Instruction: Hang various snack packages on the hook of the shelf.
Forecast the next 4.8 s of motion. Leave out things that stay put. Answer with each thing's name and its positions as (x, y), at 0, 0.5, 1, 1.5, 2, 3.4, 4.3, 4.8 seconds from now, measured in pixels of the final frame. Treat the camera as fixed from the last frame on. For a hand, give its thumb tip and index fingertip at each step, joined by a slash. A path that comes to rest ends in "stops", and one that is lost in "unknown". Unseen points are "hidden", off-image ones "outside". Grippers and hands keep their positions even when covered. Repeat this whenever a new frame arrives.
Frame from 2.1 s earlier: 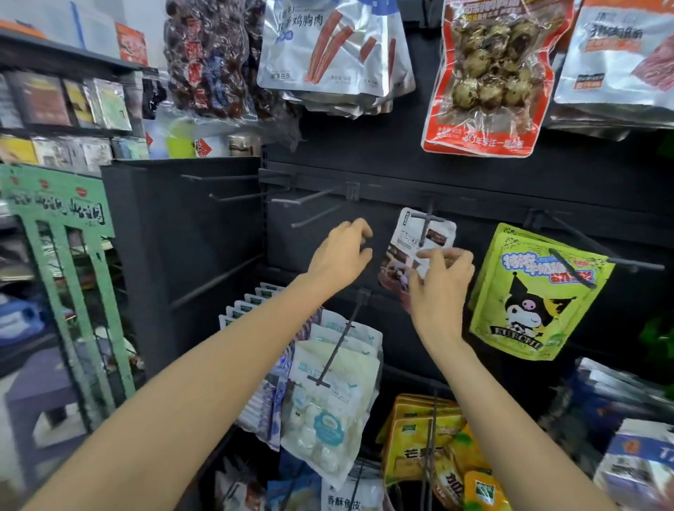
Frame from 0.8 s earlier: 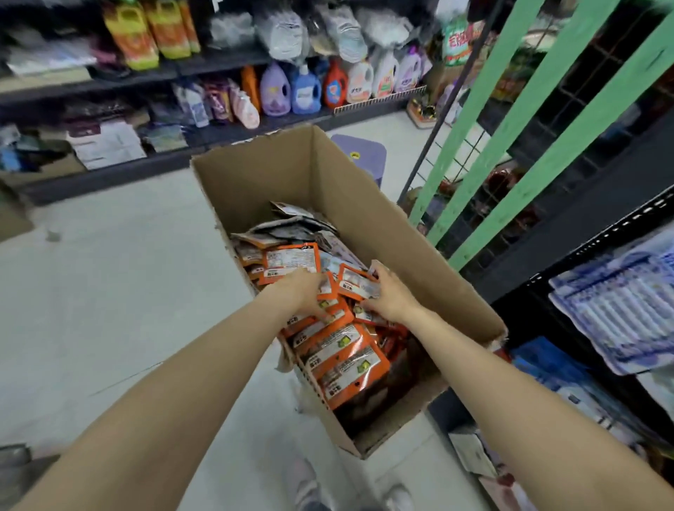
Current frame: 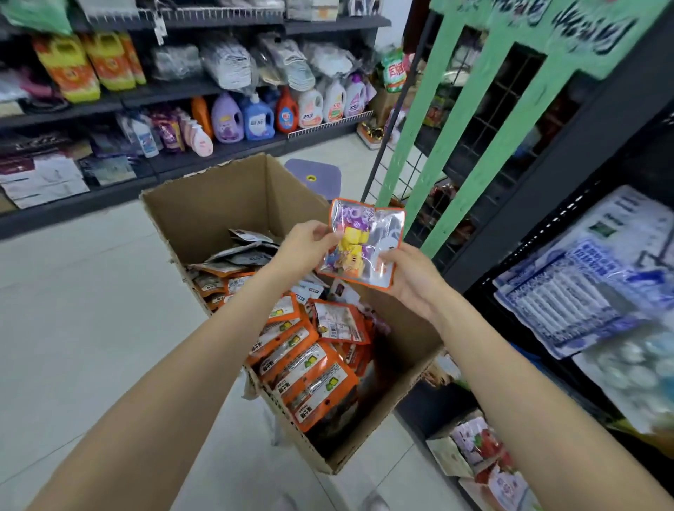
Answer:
orange-edged clear candy packet: (363, 243) (639, 269) outside outside outside outside stops
small red packet of colorful candies: (340, 321) hidden hidden hidden hidden hidden (353, 324) (337, 293)
left hand: (342, 230)/(333, 236) (665, 250)/outside outside unknown
right hand: (378, 258)/(366, 250) outside outside unknown

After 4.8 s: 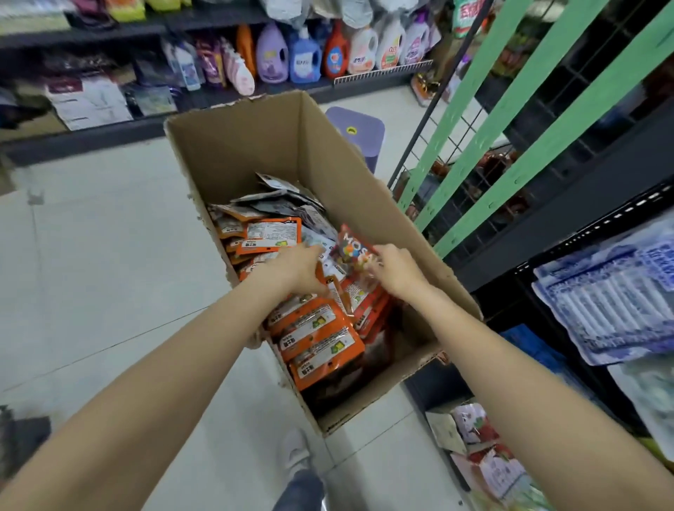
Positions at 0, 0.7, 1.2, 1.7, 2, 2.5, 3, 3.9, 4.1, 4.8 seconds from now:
small red packet of colorful candies: (355, 256) (572, 254) outside outside outside outside outside outside stops
left hand: (331, 295)/(322, 248) (588, 230)/(547, 215) outside outside outside outside outside outside outside/(667, 191) (299, 315)/(306, 253)
right hand: (368, 264)/(365, 263) (625, 257)/(657, 240) outside unknown

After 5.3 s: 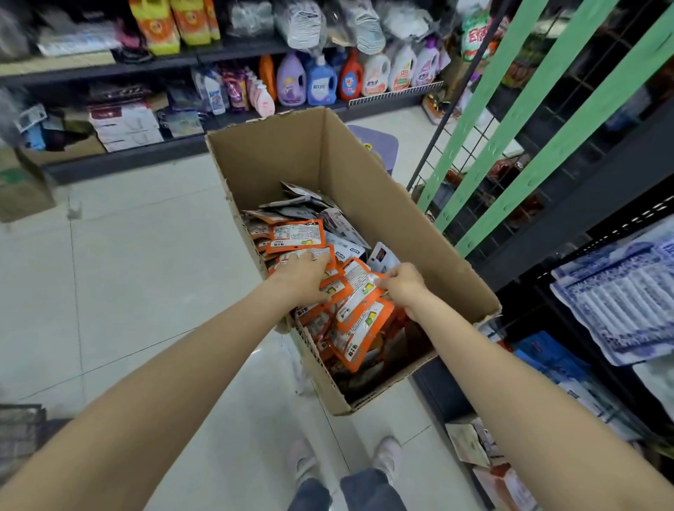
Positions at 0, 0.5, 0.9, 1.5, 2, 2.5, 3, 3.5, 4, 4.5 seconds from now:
orange-edged clear candy packet: (358, 294) (387, 234) (647, 166) hidden hidden hidden hidden hidden hidden hidden
left hand: (331, 297)/(329, 253) (367, 223)/(380, 219) (597, 129)/(600, 103) unknown
right hand: (376, 282)/(384, 285) (419, 219)/(413, 222) outside/(669, 151) unknown

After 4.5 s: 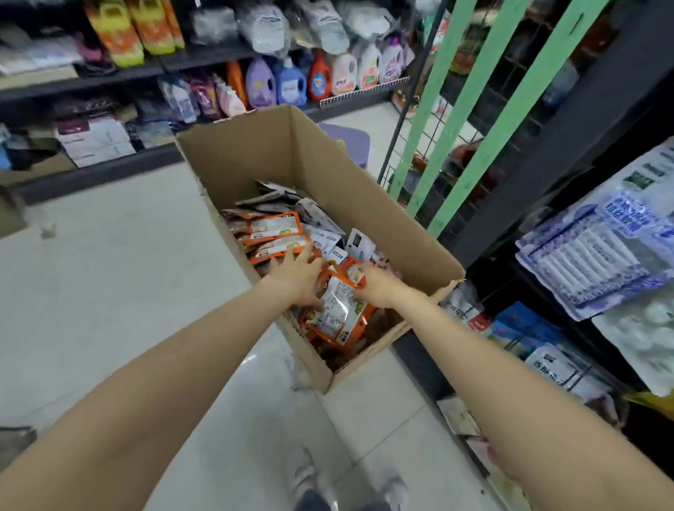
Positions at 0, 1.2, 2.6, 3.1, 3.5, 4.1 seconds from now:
orange-edged clear candy packet: (348, 281) (621, 199) outside outside outside hidden
left hand: (325, 308)/(323, 254) outside unknown
right hand: (352, 297)/(357, 279) outside unknown

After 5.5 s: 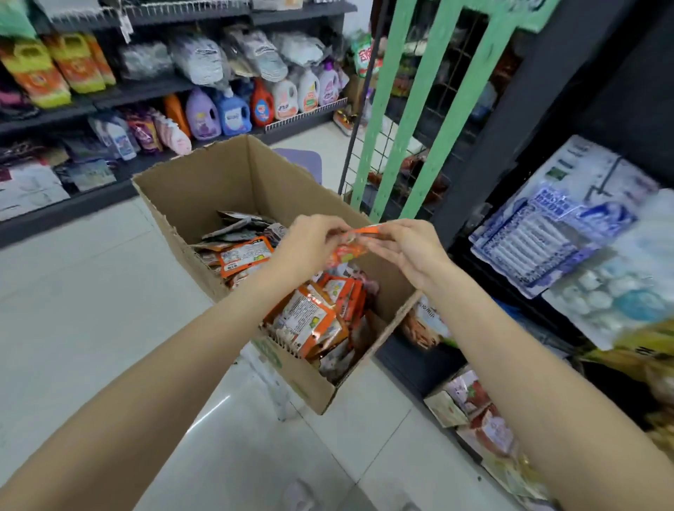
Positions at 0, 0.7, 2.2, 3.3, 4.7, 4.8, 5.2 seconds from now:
orange-edged clear candy packet: (350, 244) outside outside outside hidden hidden hidden
orange-edged clear candy packet: hidden hidden hidden hidden (306, 316) (306, 315) (326, 272)
left hand: (344, 235)/(352, 230) outside outside outside (287, 314)/(283, 268) (288, 312)/(284, 269) (308, 275)/(298, 252)
right hand: (378, 229)/(373, 229) outside outside outside (316, 310)/(328, 306) (316, 315)/(329, 307) (345, 255)/(346, 261)

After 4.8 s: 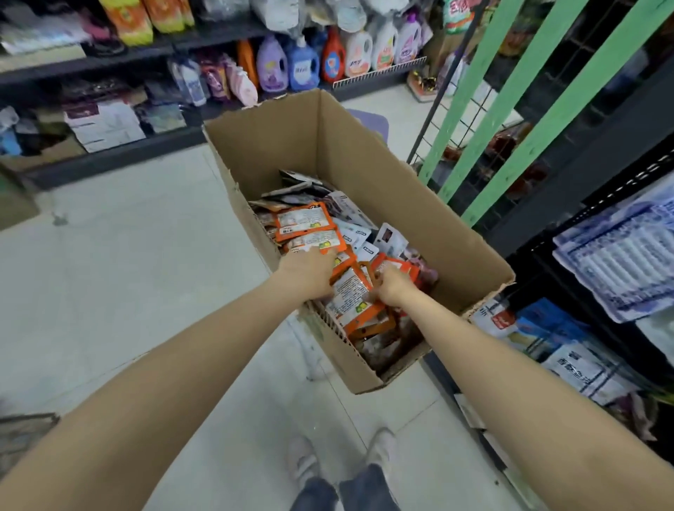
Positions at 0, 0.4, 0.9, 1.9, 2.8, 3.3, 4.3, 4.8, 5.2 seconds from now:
orange-edged clear candy packet: (352, 296) (381, 256) (611, 210) hidden hidden hidden hidden hidden hidden
orange-edged clear candy packet: hidden hidden hidden hidden hidden hidden hidden (329, 263) (347, 234)
left hand: (334, 290)/(335, 245) (362, 257)/(354, 229) (598, 188)/(595, 177) unknown
right hand: (361, 298)/(377, 292) (405, 240)/(406, 248) outside unknown

